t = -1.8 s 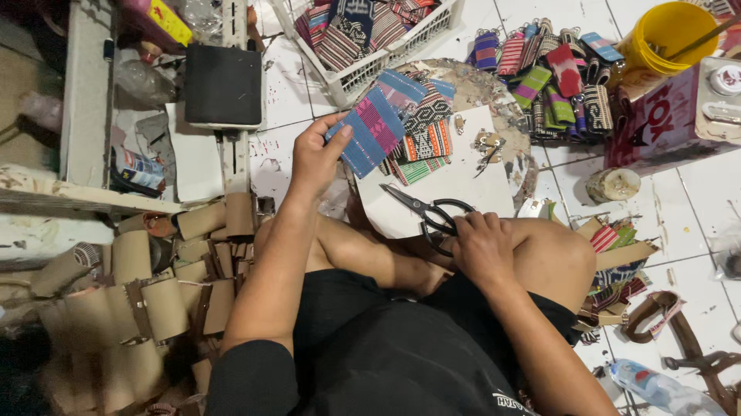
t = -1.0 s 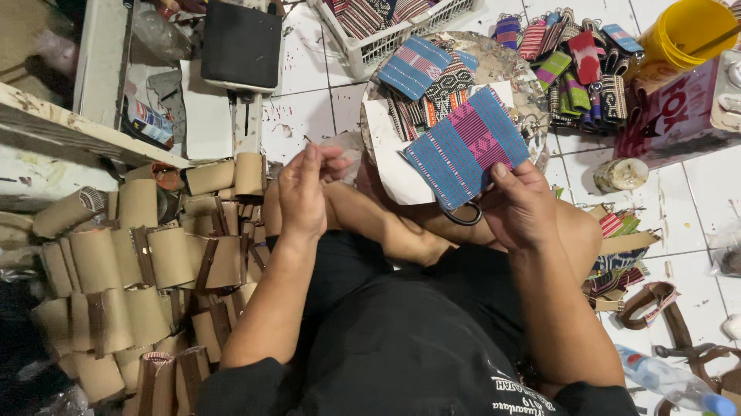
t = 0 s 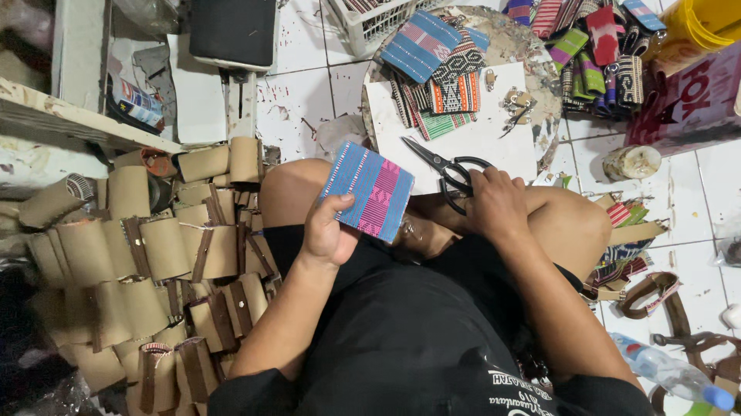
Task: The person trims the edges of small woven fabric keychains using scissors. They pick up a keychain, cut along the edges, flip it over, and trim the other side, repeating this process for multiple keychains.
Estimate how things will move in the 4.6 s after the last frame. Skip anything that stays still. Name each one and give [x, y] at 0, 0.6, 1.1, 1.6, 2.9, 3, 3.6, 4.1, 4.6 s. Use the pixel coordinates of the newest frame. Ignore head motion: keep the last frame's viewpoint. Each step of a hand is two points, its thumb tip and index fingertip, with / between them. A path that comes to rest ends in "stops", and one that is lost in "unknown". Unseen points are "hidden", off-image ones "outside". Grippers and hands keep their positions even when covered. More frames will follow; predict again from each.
blue and pink woven keychain wallet: [368, 191] [346, 235] [318, 245] [325, 241] [284, 249] stops
bunch of metal clasps: [518, 106] hidden hidden hidden [447, 212] [450, 215] [473, 219] [506, 220] hidden
left hand: [353, 194]/[354, 167] [325, 226]/[341, 211] [297, 244]/[304, 238] [305, 243]/[305, 244] [452, 255]/[451, 239] [457, 260]/[456, 242] [466, 251]/[461, 229] [419, 210]/[408, 196] [342, 279]/[338, 273]
right hand: [471, 204]/[472, 172] [482, 105]/[497, 62] [479, 106]/[482, 88] [499, 96]/[517, 103] [438, 179]/[423, 205] [439, 183]/[426, 209] [475, 181]/[449, 208] [529, 184]/[503, 197] [649, 232]/[622, 259]

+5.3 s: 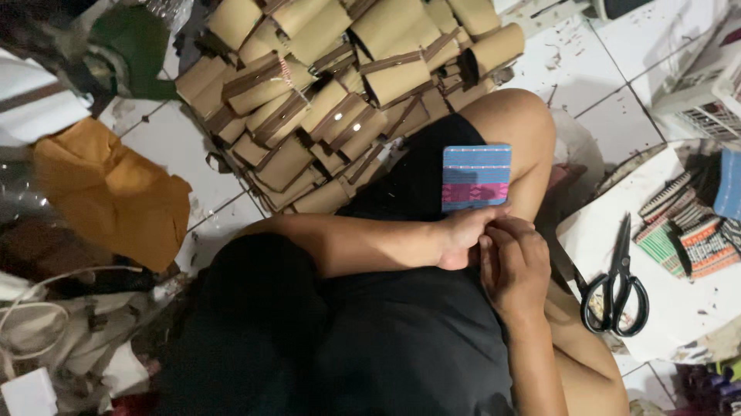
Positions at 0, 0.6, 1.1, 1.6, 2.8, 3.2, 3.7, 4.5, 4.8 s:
blue and pink woven keychain wallet: [476, 178] [476, 178] [476, 178] [476, 178] [476, 178] [476, 178] [679, 250] outside outside
black scissors: [619, 272] [619, 272] [619, 272] [619, 272] [619, 272] [681, 294] [685, 357] outside outside
bunch of metal clasps: hidden [403, 110] [552, 95] [592, 79] hidden outside stops
left hand: [520, 202]/[519, 224] [412, 76]/[413, 90] [577, 73]/[566, 83] [624, 61]/[620, 60] outside [680, 161]/[694, 140] [651, 222]/[656, 215] outside outside
right hand: [481, 235]/[489, 229] [627, 294]/[607, 293] [640, 405]/[628, 401] outside outside [618, 328]/[657, 317] [617, 321]/[617, 334] [656, 378]/outside [647, 379]/outside

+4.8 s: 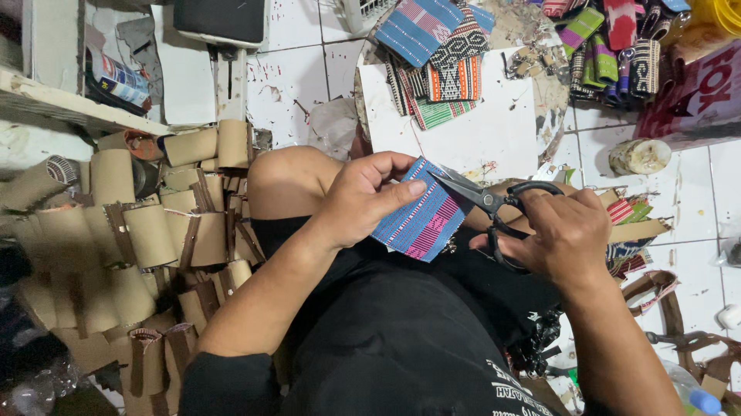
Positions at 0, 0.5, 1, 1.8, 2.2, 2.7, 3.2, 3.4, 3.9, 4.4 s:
blue and pink woven keychain wallet: [421, 211] [425, 217] [424, 217] [427, 186] [402, 160] [409, 194] [396, 168] [401, 170] stops
black scissors: [491, 203] [490, 199] [485, 196] [528, 160] [509, 155] [499, 160] [459, 183] [459, 185] stops
left hand: [421, 187]/[426, 172] [423, 188]/[431, 179] [423, 186]/[431, 176] [441, 204]/[390, 125] [417, 158]/[381, 138] [434, 181]/[408, 147] [397, 134]/[371, 128] [402, 135]/[377, 129] [398, 142]/[378, 131] [401, 145]/[381, 134]
right hand: [468, 246]/[528, 214] [471, 240]/[528, 211] [483, 234]/[522, 206] [458, 198]/[476, 171] [480, 196]/[456, 172] [456, 199]/[457, 174] [464, 252]/[426, 204] [460, 251]/[432, 213] [459, 248]/[430, 225] [461, 254]/[434, 224]

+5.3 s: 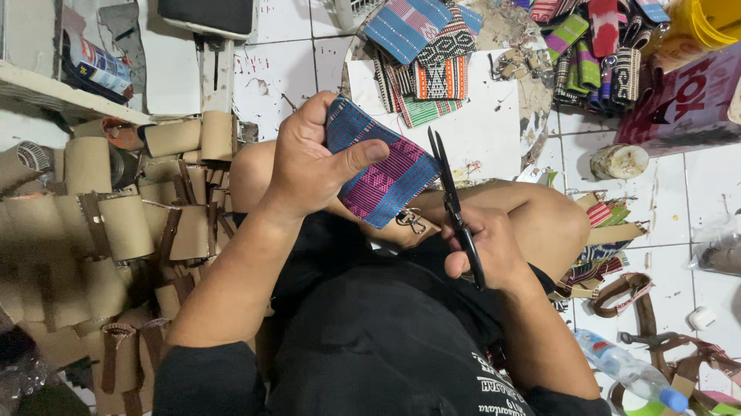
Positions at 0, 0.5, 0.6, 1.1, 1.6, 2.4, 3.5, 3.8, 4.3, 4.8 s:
blue and pink woven keychain wallet: [380, 164] [407, 212] [417, 194] [394, 173] [404, 181] [396, 177] [410, 210] [411, 199] [383, 209] [380, 211]
black scissors: [453, 202] [505, 187] [529, 179] [511, 181] [501, 188] [474, 186] [521, 174] [512, 173] [421, 209] [401, 212]
left hand: [394, 139]/[364, 126] [417, 194]/[405, 162] [401, 176]/[397, 150] [389, 174]/[388, 154] [396, 180]/[397, 159] [388, 175]/[393, 155] [404, 211]/[413, 196] [409, 189]/[407, 172] stops
right hand: [448, 269]/[448, 239] [435, 216]/[444, 209] [444, 198]/[451, 194] [462, 212]/[436, 189] [447, 226]/[426, 191] [455, 245]/[440, 213] [450, 231]/[447, 198] [445, 204]/[454, 192] [425, 235]/[411, 200] [418, 254]/[407, 190]

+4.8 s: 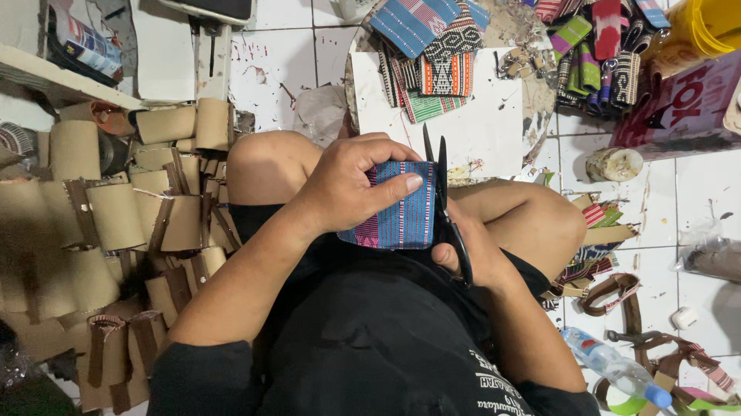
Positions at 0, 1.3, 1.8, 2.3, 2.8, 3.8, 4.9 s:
blue and pink woven keychain wallet: [389, 206] [366, 204] [403, 154] [433, 166] [419, 191] [391, 204] [398, 205]
black scissors: [442, 208] [451, 200] [463, 149] [508, 150] [508, 150] [439, 230] [436, 228]
left hand: [422, 178]/[418, 165] [402, 184]/[403, 170] [365, 154]/[381, 143] [385, 181]/[402, 169] [383, 161]/[400, 122] [402, 181]/[389, 164] [405, 176]/[401, 161]
right hand: [425, 250]/[413, 185] [436, 270]/[435, 228] [470, 176]/[485, 151] [451, 175]/[446, 163] [449, 178]/[440, 167] [440, 268]/[425, 239] [440, 277]/[426, 248]

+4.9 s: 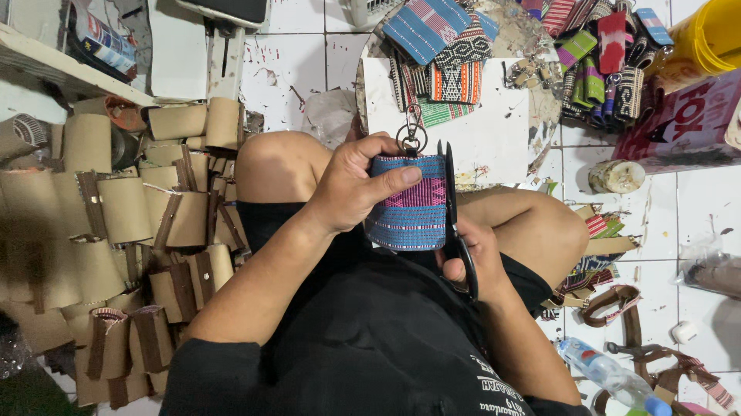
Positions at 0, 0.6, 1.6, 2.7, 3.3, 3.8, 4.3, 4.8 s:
blue and pink woven keychain wallet: [408, 202] [407, 202] [377, 207] [369, 190] [394, 179] [368, 156] [349, 151] [361, 157]
black scissors: [452, 217] [454, 216] [462, 225] [460, 160] [460, 160] [458, 160] [461, 177] [455, 194]
left hand: [416, 174]/[413, 160] [422, 177]/[417, 165] [409, 187]/[406, 167] [320, 122]/[411, 104] [333, 159]/[427, 140] [292, 148]/[367, 94] [279, 171]/[325, 83] [312, 190]/[334, 89]
right hand: [447, 273]/[434, 247] [441, 267]/[445, 247] [458, 288]/[457, 241] [406, 225]/[399, 208] [423, 199]/[431, 184] [488, 196]/[490, 169] [465, 208]/[473, 184] [436, 223]/[484, 204]

